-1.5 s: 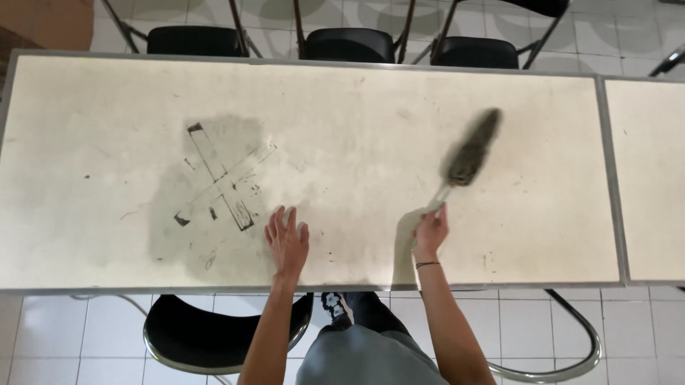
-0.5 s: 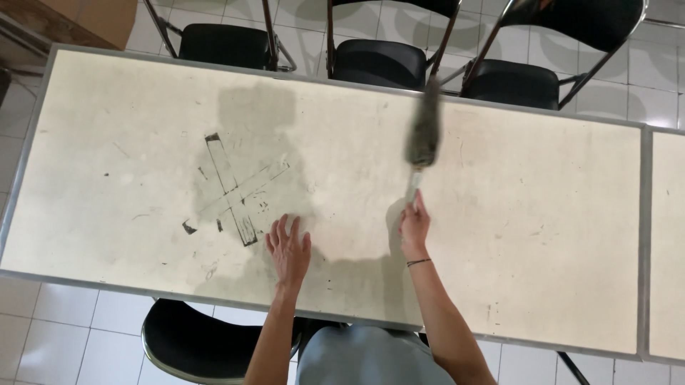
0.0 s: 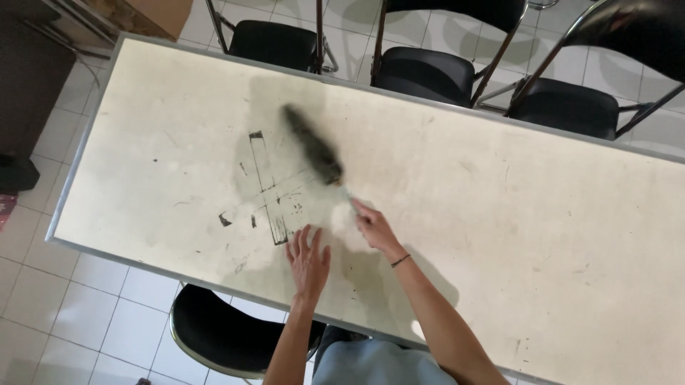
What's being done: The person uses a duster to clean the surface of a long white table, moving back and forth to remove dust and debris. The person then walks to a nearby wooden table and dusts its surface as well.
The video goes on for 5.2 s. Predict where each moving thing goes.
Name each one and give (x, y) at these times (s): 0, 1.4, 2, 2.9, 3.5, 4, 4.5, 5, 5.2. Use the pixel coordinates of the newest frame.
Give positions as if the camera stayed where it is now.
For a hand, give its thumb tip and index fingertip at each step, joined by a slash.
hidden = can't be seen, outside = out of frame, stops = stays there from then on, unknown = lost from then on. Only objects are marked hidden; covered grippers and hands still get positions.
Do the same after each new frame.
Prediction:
gray fluffy duster with white handle: (323, 161) (238, 228) (259, 260) (310, 290) (342, 269) (208, 238) (149, 219) (223, 198) (208, 190)
left hand: (327, 247)/(320, 231) (241, 274)/(234, 257) (273, 286)/(269, 270) (304, 314)/(306, 296) (216, 285)/(220, 269) (154, 269)/(154, 255) (118, 271)/(115, 257) stops
right hand: (358, 216)/(353, 201) (269, 288)/(266, 265) (296, 324)/(294, 302) (323, 362)/(326, 342) (311, 326)/(326, 309) (211, 309)/(217, 290) (153, 290)/(159, 267) (213, 258)/(228, 244) (199, 256)/(214, 238)

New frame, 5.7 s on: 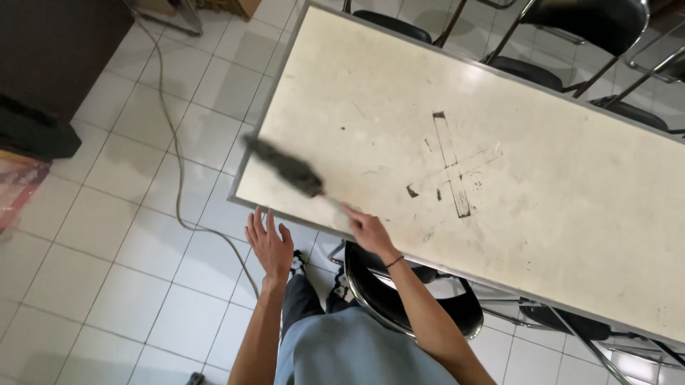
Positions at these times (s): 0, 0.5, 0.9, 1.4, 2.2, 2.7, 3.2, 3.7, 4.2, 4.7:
gray fluffy duster with white handle: (300, 176) (305, 115) (391, 121) (302, 96) (363, 53) (386, 52) (323, 74) (415, 88) (345, 94) (406, 139)
left hand: (280, 226)/(272, 212) (272, 170)/(268, 154) (297, 150)/(300, 137) (301, 146)/(307, 132) (311, 148)/(309, 111) (312, 145)/(308, 110) (303, 151)/(294, 127) (311, 150)/(305, 134) (303, 154)/(304, 144) (279, 175)/(282, 165)
right hand: (346, 222)/(336, 205) (319, 182)/(320, 163) (360, 175)/(373, 168) (322, 161)/(322, 143) (357, 117)/(362, 103) (363, 110)/(371, 100) (344, 131)/(344, 118) (390, 142)/(399, 133) (349, 161)/(352, 143) (379, 193)/(389, 185)

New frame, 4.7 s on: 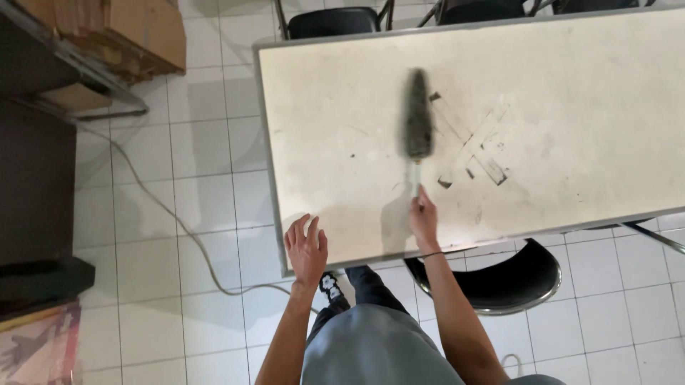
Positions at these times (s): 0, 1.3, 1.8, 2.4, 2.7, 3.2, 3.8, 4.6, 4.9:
gray fluffy duster with white handle: (417, 135) (298, 223) (442, 200) (319, 230) (456, 206) (379, 240) (472, 222) (422, 229) (500, 235)
left hand: (320, 230)/(318, 219) (318, 263)/(314, 248) (316, 265)/(315, 251) (324, 282)/(324, 268) (341, 283)/(338, 267) (348, 289)/(345, 272) (353, 287)/(349, 271) (345, 266)/(349, 254) (384, 262)/(388, 251)
right hand: (416, 199)/(420, 185) (341, 278)/(336, 261) (416, 262)/(427, 247) (362, 284)/(357, 266) (456, 273)/(460, 255) (408, 311)/(400, 287) (460, 290)/(465, 273) (430, 296)/(432, 276) (466, 293)/(476, 279)

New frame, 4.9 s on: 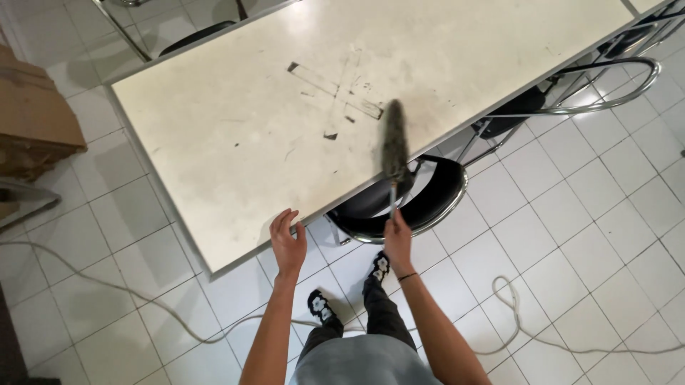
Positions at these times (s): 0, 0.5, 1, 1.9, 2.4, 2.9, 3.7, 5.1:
gray fluffy duster with white handle: (395, 159) (403, 132) (370, 136) (389, 76) (322, 95) (374, 67) (386, 33) (412, 15)
left hand: (298, 224)/(298, 213) (341, 194)/(341, 186) (361, 187)/(362, 179) (327, 166)/(329, 157) (307, 166)/(308, 156) (307, 162)/(308, 151) (334, 131)/(333, 120) (343, 137)/(342, 128)
right hand: (389, 222)/(394, 208) (429, 191)/(426, 178) (411, 191)/(402, 173) (406, 138)/(405, 124) (360, 149)/(355, 133) (392, 126)/(390, 114) (419, 85)/(413, 73) (429, 69)/(427, 62)

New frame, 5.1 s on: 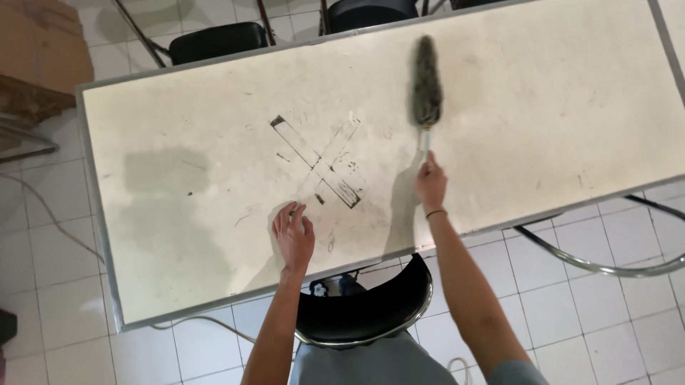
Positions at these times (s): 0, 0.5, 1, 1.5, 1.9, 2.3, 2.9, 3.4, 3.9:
gray fluffy duster with white handle: (427, 101) (308, 173) (478, 179) (420, 172) (562, 160) (462, 183) (591, 149) (458, 129) (580, 85)
left hand: (303, 218)/(305, 208) (301, 239)/(306, 229) (320, 245)/(325, 236) (371, 240)/(374, 230) (432, 240)/(437, 230) (445, 239)/(450, 228) (457, 198)/(463, 188) (455, 183)/(461, 174) (477, 154)/(483, 144)
right hand: (426, 165)/(430, 153) (345, 238)/(342, 216) (455, 239)/(462, 224) (446, 238)/(444, 219) (546, 223)/(553, 208) (492, 246)/(490, 229) (564, 210)/(569, 197) (500, 185)/(491, 166) (569, 149)/(570, 138)

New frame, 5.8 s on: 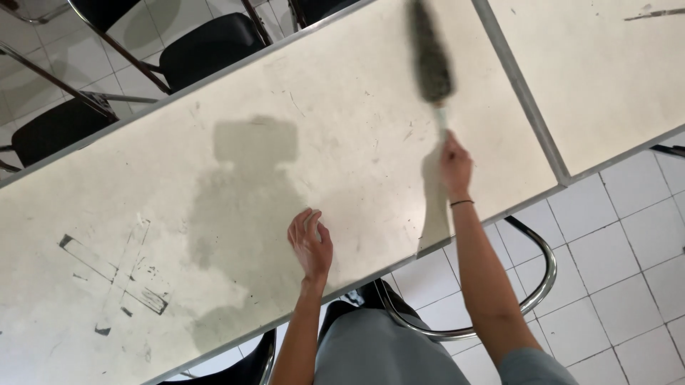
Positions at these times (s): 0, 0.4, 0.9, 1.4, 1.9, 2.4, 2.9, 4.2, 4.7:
gray fluffy duster with white handle: (433, 73) (416, 115) (410, 172) (436, 165) (575, 132) (561, 132) (509, 151) outside (583, 88)
left hand: (319, 226)/(322, 215) (323, 247)/(325, 237) (340, 272)/(338, 260) (398, 261)/(397, 249) (463, 241)/(463, 230) (484, 220)/(485, 209) (493, 206)/(498, 197) (583, 157)/(587, 146) (589, 126)/(591, 116)
right hand: (446, 149)/(445, 136) (427, 194)/(430, 177) (439, 238)/(434, 220) (473, 237)/(468, 217) (585, 205)/(580, 187) (575, 208)/(577, 187) (553, 217)/(548, 196) outside (635, 139)/(619, 125)

